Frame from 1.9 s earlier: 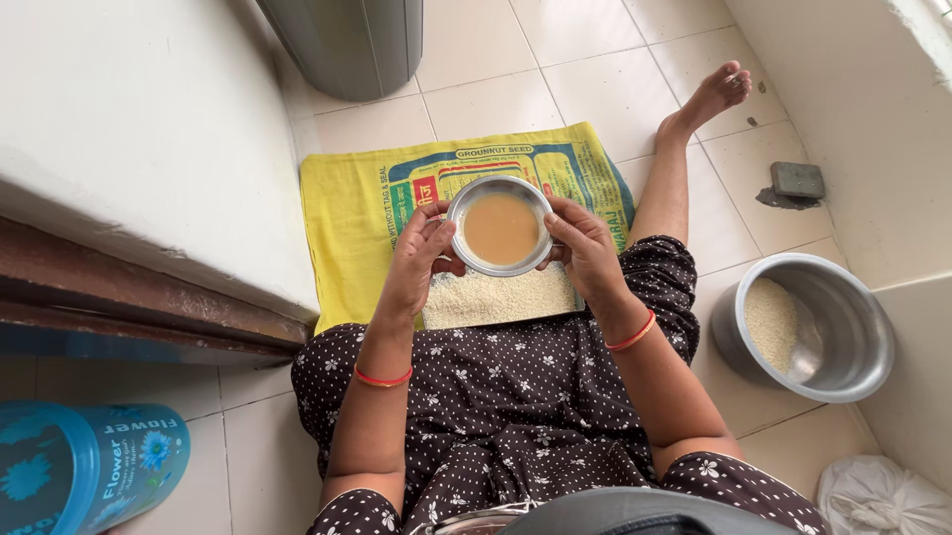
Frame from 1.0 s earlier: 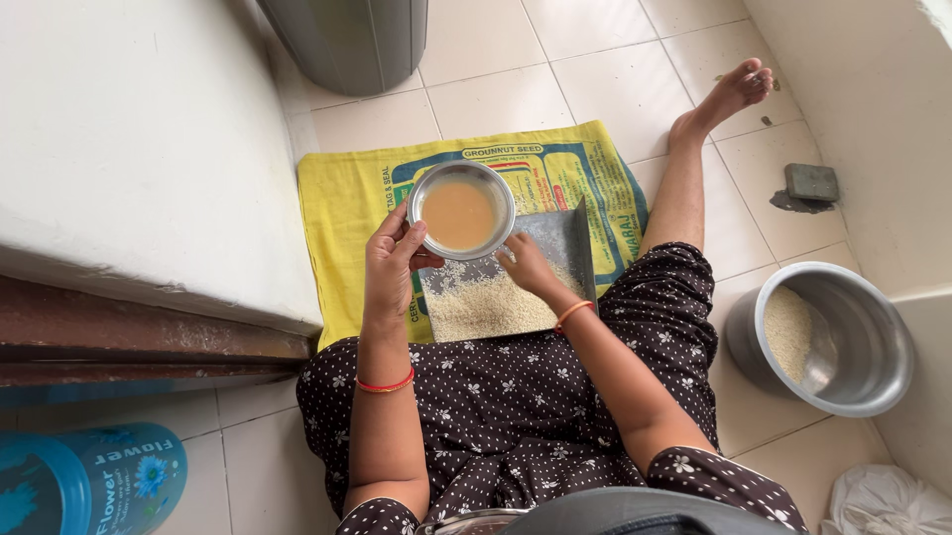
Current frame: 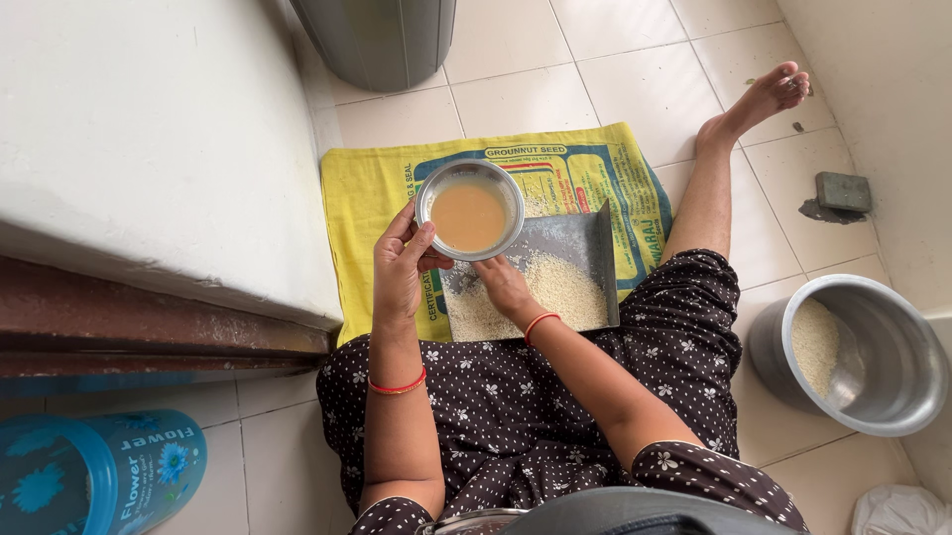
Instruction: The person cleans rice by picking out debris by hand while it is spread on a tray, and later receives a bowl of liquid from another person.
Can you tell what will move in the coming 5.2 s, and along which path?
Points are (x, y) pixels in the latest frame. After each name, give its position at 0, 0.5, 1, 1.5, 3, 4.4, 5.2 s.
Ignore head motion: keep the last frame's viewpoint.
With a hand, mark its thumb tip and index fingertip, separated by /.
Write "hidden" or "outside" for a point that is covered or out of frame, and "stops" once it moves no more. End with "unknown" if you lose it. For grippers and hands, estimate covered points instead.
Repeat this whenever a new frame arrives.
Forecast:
right hand: (495, 276)/(470, 254) (512, 225)/(511, 218) (521, 228)/(519, 222) (527, 278)/(505, 282) (446, 246)/(433, 229) (478, 257)/(466, 238) (539, 244)/(517, 213)

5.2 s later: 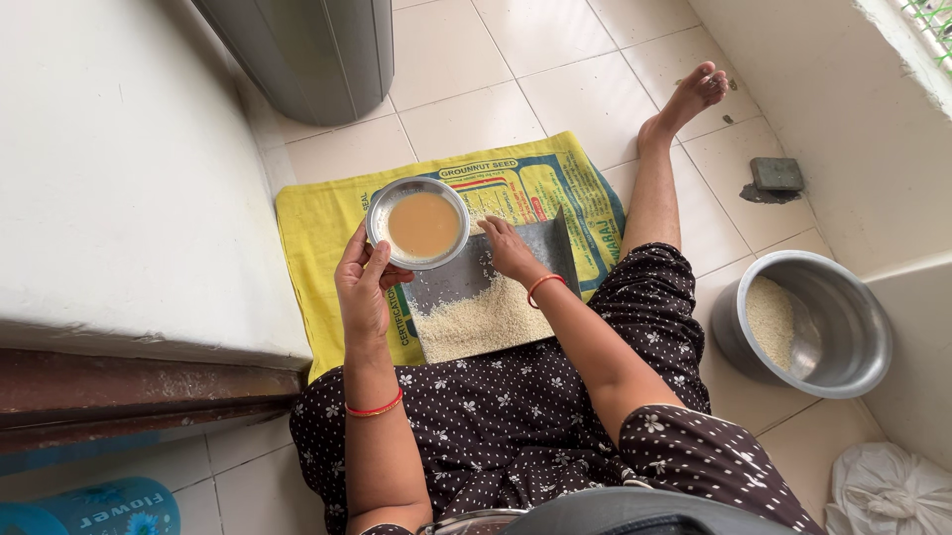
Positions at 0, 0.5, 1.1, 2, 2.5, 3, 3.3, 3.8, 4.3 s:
right hand: (503, 249)/(479, 222) (494, 311)/(488, 309) (491, 246)/(472, 241) (479, 287)/(471, 272) (475, 271)/(472, 271) (499, 233)/(483, 228) (467, 249)/(467, 243) (473, 244)/(476, 237) (565, 182)/(565, 166)

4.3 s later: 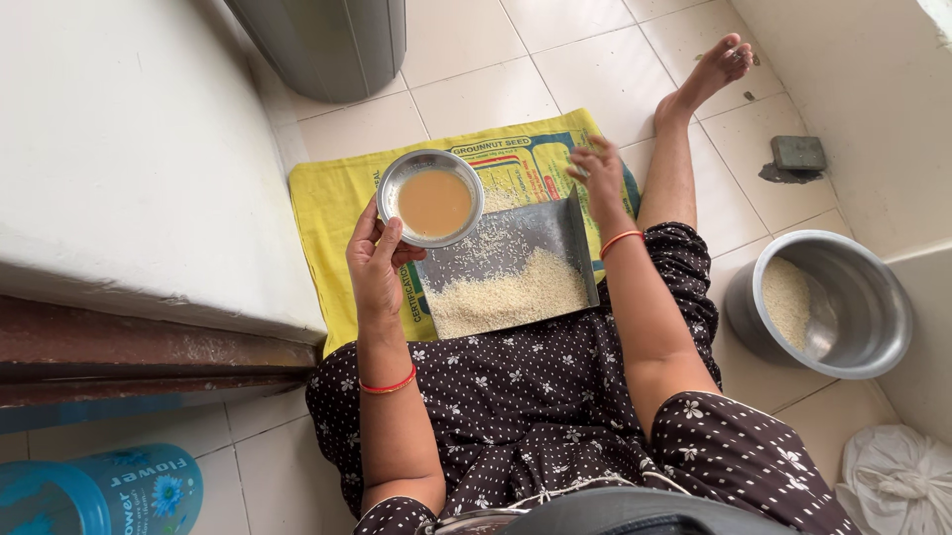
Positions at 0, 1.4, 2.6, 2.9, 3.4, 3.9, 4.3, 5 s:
right hand: (577, 163)/(577, 146) (502, 242)/(500, 241) (539, 219)/(535, 207) (533, 238)/(529, 234) (528, 275)/(523, 274) (507, 225)/(496, 215) (522, 225)/(514, 221) (529, 241)/(530, 240)

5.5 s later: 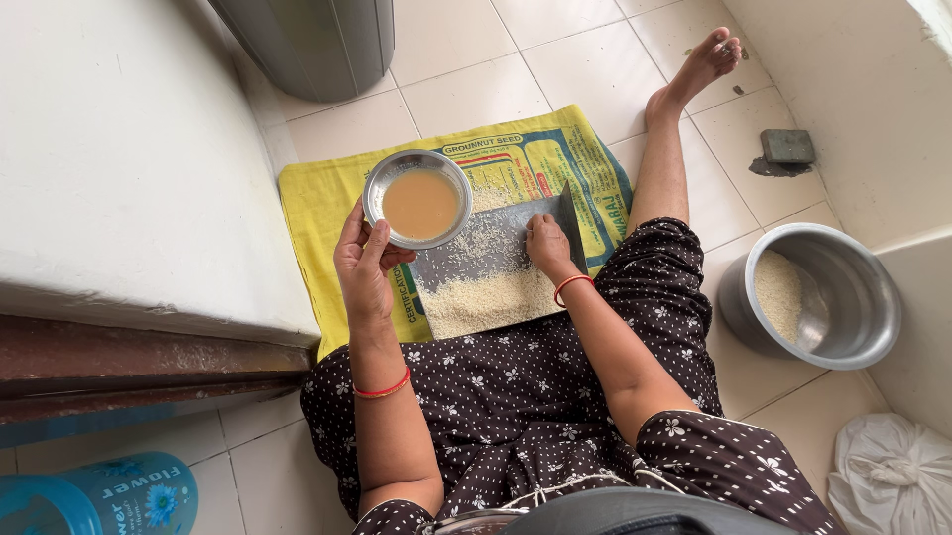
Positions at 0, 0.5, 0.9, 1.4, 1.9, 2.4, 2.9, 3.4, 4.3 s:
right hand: (530, 233)/(532, 228) (491, 233)/(489, 224) (507, 257)/(495, 254) (484, 262)/(485, 259) (490, 252)/(492, 250) (490, 270)/(491, 266) (499, 221)/(491, 210) (469, 267)/(457, 245) (470, 216)/(466, 211)

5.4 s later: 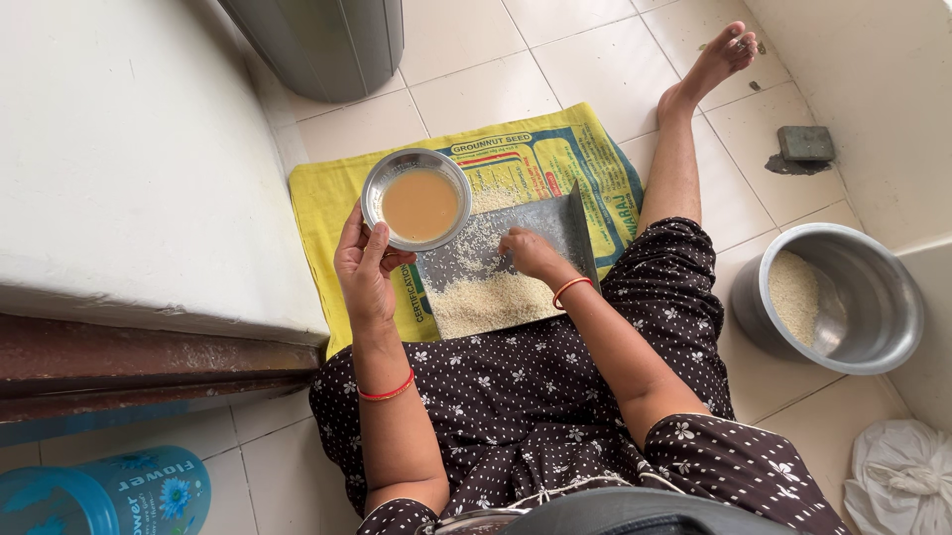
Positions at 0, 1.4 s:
right hand: (519, 252)/(504, 252) (489, 263)/(464, 239)

